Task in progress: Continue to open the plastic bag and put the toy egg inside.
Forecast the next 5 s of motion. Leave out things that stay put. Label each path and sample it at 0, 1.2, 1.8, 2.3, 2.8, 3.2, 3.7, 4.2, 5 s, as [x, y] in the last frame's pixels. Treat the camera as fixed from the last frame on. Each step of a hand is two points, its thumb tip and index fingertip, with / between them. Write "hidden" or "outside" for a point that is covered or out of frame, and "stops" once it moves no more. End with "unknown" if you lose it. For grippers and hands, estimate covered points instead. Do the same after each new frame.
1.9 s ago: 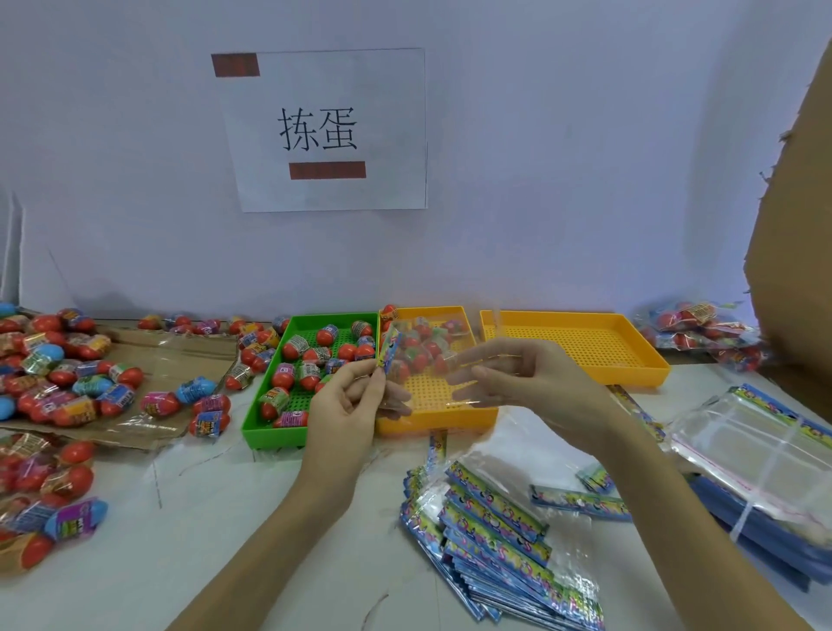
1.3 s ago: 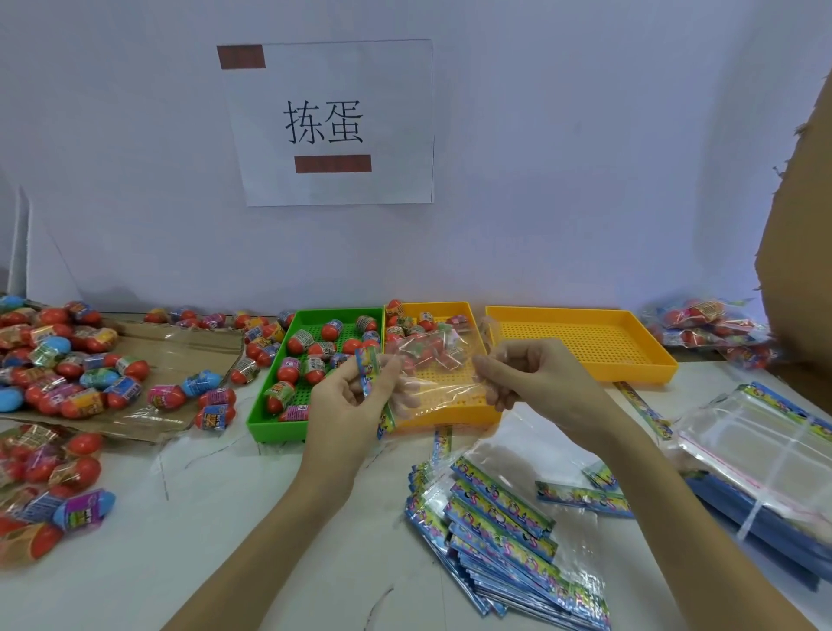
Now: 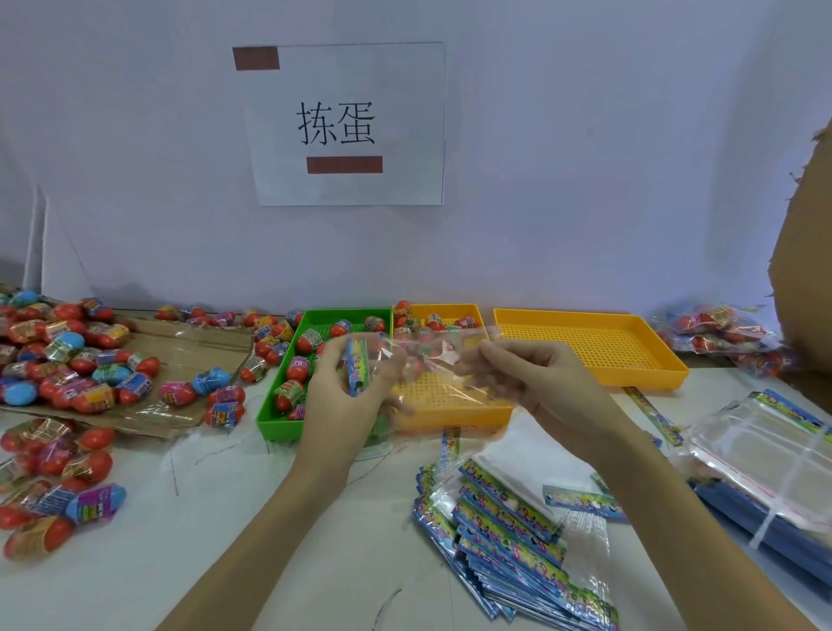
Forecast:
clear plastic bag with colorful header: [419, 375] [435, 362] [442, 366] [423, 371] [399, 369] [412, 370] [413, 365] [413, 372] [414, 395]
red toy egg with orange wrapper: hidden hidden hidden hidden hidden [489, 314] [465, 329] [441, 355] [410, 383]
left hand: [404, 350]/[385, 337] [443, 376]/[427, 334] [468, 423]/[454, 349] [419, 384]/[404, 371] [408, 378]/[386, 366] [425, 389]/[404, 366] [438, 391]/[421, 359] [447, 384]/[431, 347] [439, 388]/[437, 352]
right hand: [486, 346]/[464, 358] [473, 364]/[461, 357] [446, 388]/[439, 387] [489, 341]/[476, 324] [461, 362]/[451, 356] [484, 324]/[498, 294] [459, 347]/[463, 308] [441, 370]/[451, 339] [427, 380]/[413, 365]

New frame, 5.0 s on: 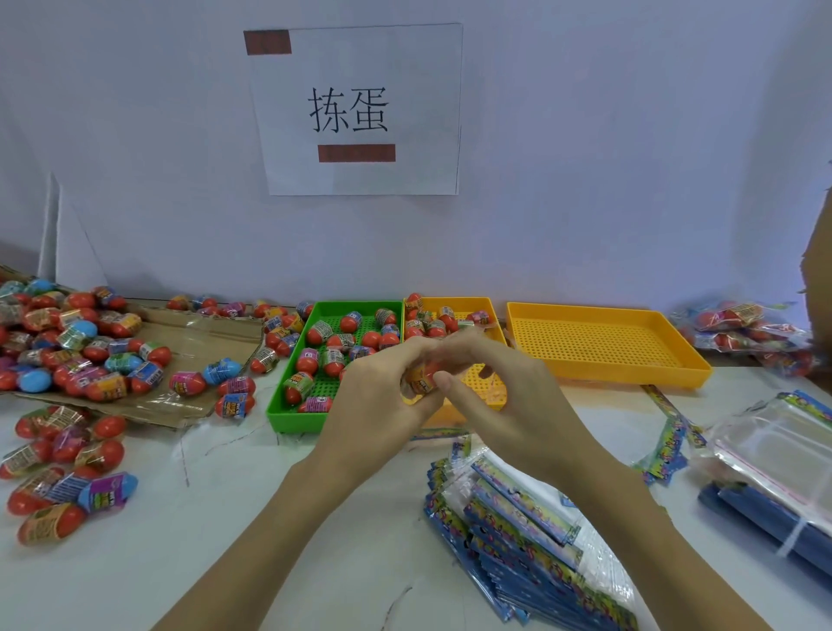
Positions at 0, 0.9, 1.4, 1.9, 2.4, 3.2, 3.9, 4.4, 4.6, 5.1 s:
clear plastic bag with colorful header: [426, 390] [428, 396] [375, 341] [370, 351] [371, 349] [416, 384] [404, 393] [398, 396] stops
red toy egg with orange wrapper: [422, 377] [420, 379] [363, 343] [361, 357] [361, 356] [401, 380] [398, 373] [391, 366] hidden hidden
red toy egg with green wrapper: hidden hidden [420, 359] [420, 359] [432, 358] [464, 325] [452, 348] [431, 399] [424, 400] [417, 398]
left hand: [453, 384]/[451, 346] [450, 382]/[448, 352] [393, 346]/[372, 332] [396, 365]/[371, 339] [394, 363]/[376, 339] [434, 402]/[431, 361] [434, 391]/[426, 347] [425, 367]/[424, 347] [420, 365]/[418, 349] [422, 366]/[416, 351]
right hand: [441, 374]/[427, 359] [450, 375]/[435, 374] [462, 372]/[452, 361] [413, 391]/[416, 379] [414, 382]/[411, 363] [457, 343]/[467, 298] [448, 360]/[465, 338] [439, 396]/[437, 380] [434, 402]/[428, 385] [436, 410]/[421, 378]

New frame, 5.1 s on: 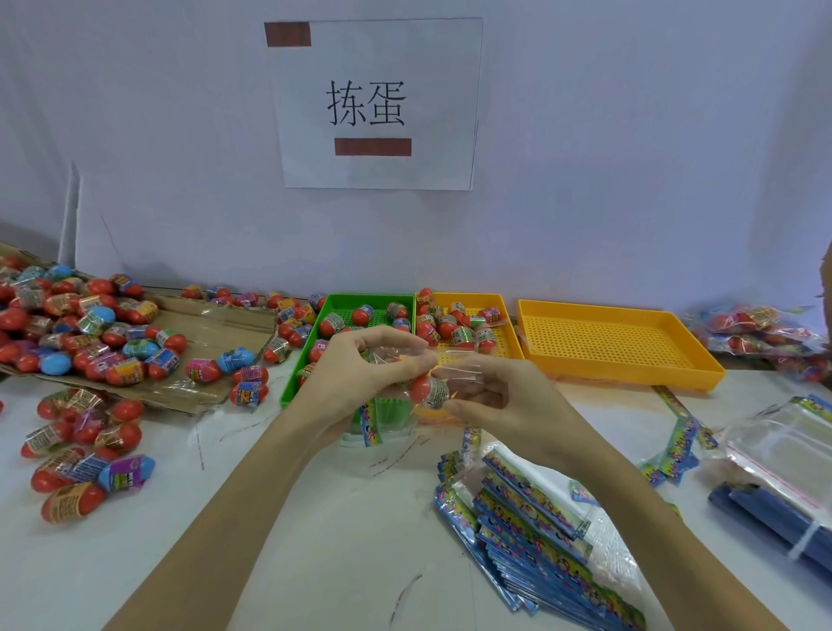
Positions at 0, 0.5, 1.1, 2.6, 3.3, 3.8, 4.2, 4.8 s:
clear plastic bag with colorful header: [410, 394] [412, 409] [408, 404] [406, 401] [406, 408] [402, 407] [396, 407] [328, 356]
red toy egg with orange wrapper: hidden hidden hidden hidden [390, 420] [388, 418] [384, 421] [316, 375]
red toy egg with green wrapper: [430, 390] [420, 410] [420, 413] [420, 406] [419, 430] [413, 429] [410, 430] [343, 379]
red toy egg with pink wrapper: hidden hidden hidden [447, 325] [445, 336] [429, 348] [413, 356] [341, 347]
left hand: [436, 360]/[429, 344] [443, 373]/[436, 354] [438, 388]/[434, 365] [439, 365]/[429, 332] [446, 373]/[439, 331] [445, 371]/[435, 328] [441, 367]/[433, 334] [328, 303]/[316, 298]
right hand: [448, 403]/[434, 371] [472, 383]/[435, 358] [481, 347]/[441, 341] [444, 341]/[453, 305] [441, 351]/[443, 316] [443, 355]/[439, 327] [453, 351]/[426, 336] [383, 390]/[371, 381]

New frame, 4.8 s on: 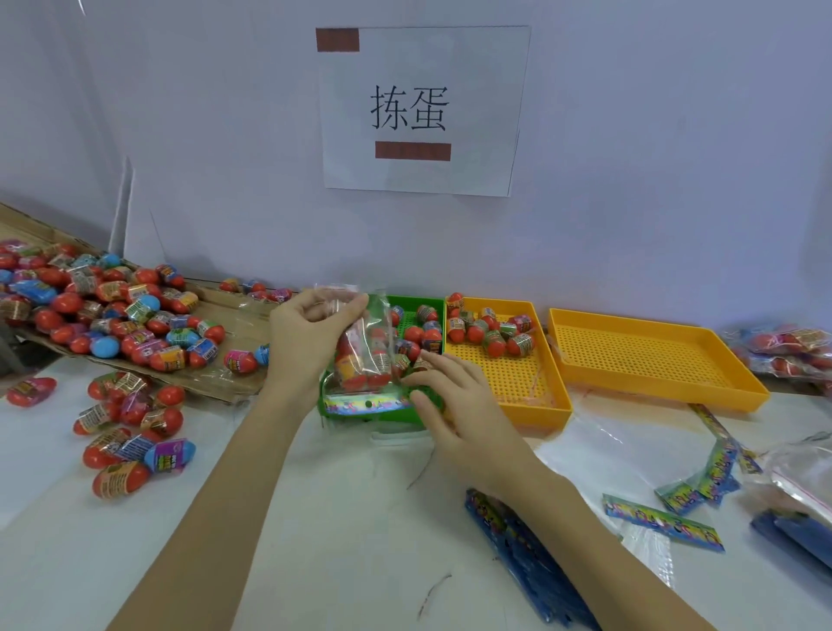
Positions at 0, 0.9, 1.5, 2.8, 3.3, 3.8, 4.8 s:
clear plastic bag with colorful header: [364, 354] [413, 355] [432, 367] [461, 360] [472, 382] [493, 395] [506, 416]
red toy egg with orange wrapper: [351, 372] [398, 367] hidden hidden [458, 398] [478, 420] [496, 435]
red toy egg with green wrapper: [377, 377] hidden hidden hidden [488, 402] [509, 425] [524, 435]
red toy egg with pink wrapper: [377, 346] [424, 364] [442, 375] hidden [497, 367] [511, 389] [520, 406]
red toy egg with yellow wrapper: hidden [489, 315] [458, 336] [456, 344] [463, 352] [483, 370] [493, 404]
left hand: [366, 302]/[355, 297] [423, 302]/[424, 303] [438, 299]/[451, 305] [499, 370]/[483, 317] [494, 360]/[488, 314] [499, 374]/[504, 351] [484, 362]/[497, 347]
right hand: [417, 391]/[404, 381] [481, 331]/[490, 295] [466, 352]/[467, 317] [494, 354]/[470, 319] [508, 345]/[472, 333] [505, 340]/[516, 304] [502, 353]/[501, 336]

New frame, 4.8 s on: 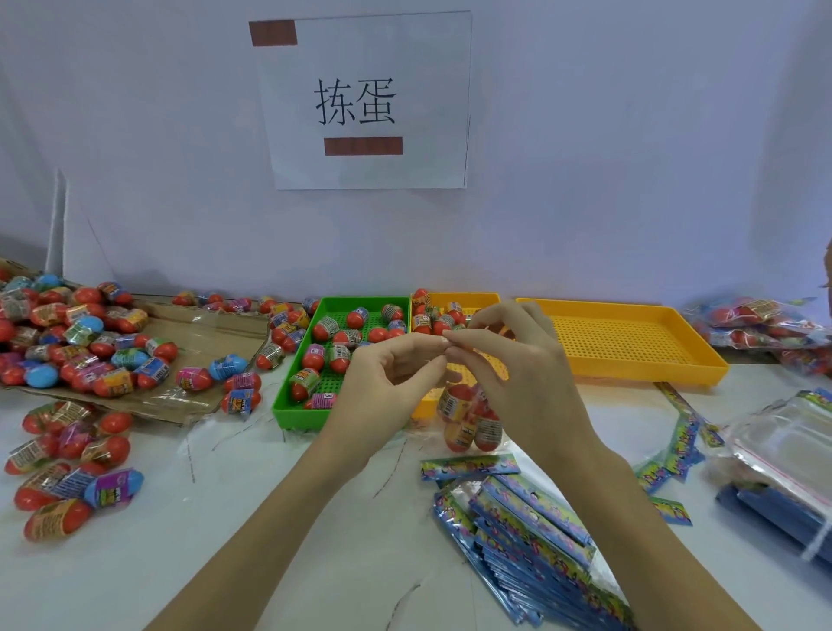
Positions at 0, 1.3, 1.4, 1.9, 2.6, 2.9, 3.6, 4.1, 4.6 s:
clear plastic bag with colorful header: [468, 414] [460, 421] [461, 420] [448, 407] [438, 404] stops
red toy egg with orange wrapper: [459, 435] [452, 443] [451, 442] [438, 430] [424, 424] stops
red toy egg with green wrapper: [487, 432] [479, 436] [480, 434] [468, 430] [453, 428] stops
red toy egg with pink wrapper: [482, 402] [468, 400] [467, 399] [462, 393] [452, 392] stops
red toy egg with yellow wrapper: [455, 402] [445, 409] [446, 407] [430, 394] [419, 389] stops
left hand: [443, 359]/[454, 344] [443, 361]/[456, 348] [444, 361]/[457, 349] [417, 354]/[429, 342] [407, 349]/[420, 335] stops
right hand: [461, 348]/[459, 332] [457, 345]/[453, 339] [459, 343]/[454, 340] [601, 315]/[595, 317] [546, 343]/[522, 377] [553, 323]/[544, 351] [551, 315]/[538, 343] [497, 334]/[482, 353] [484, 336]/[470, 372]

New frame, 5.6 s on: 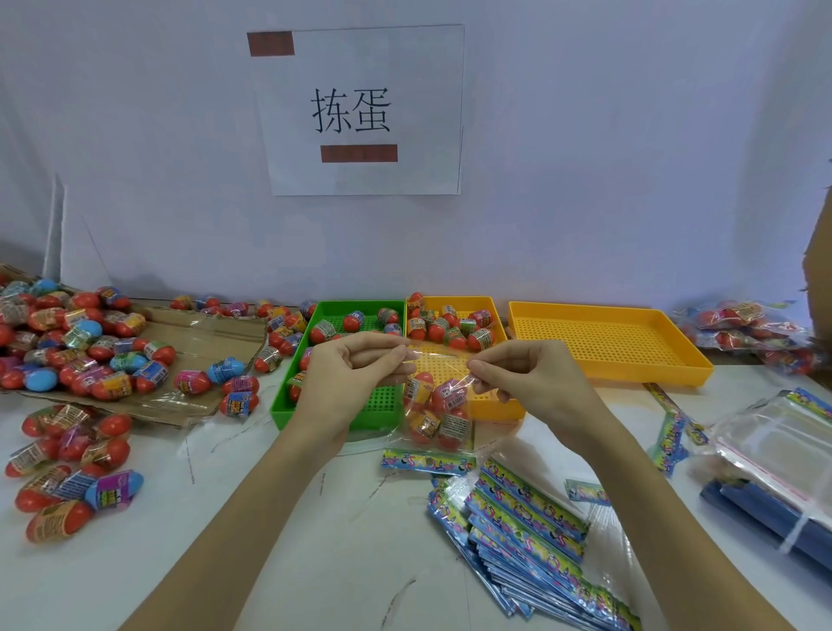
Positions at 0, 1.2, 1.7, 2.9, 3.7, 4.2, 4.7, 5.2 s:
clear plastic bag with colorful header: [435, 410] [445, 412] [443, 414] [431, 427] [425, 390] [444, 388] [453, 389] [424, 334]
red toy egg with orange wrapper: [422, 427] [439, 430] [437, 429] [418, 440] [433, 398] [458, 392] [466, 395] [440, 343]
red toy egg with green wrapper: [452, 432] [466, 428] [465, 425] [445, 429] [441, 370] [454, 362] [459, 365] [430, 315]
red toy egg with pink wrapper: [449, 396] [458, 395] [454, 394] [434, 402] [407, 369] [423, 374] [429, 378] [394, 328]
red toy egg with yellow wrapper: [419, 390] [427, 395] [423, 394] [404, 413] [402, 402] [427, 410] [436, 412] [414, 360]
left hand: [401, 354]/[406, 342] [391, 374]/[406, 365] [402, 367]/[404, 356] [436, 371]/[435, 371] [397, 341]/[398, 344] [402, 352]/[410, 351] [404, 356]/[407, 355] [374, 318]/[384, 320]
right hand: [472, 366]/[469, 364] [491, 371]/[475, 367] [475, 372]/[479, 356] [444, 369]/[436, 358] [464, 359]/[465, 371] [479, 344]/[480, 362] [489, 341]/[487, 360] [468, 349]/[463, 360]

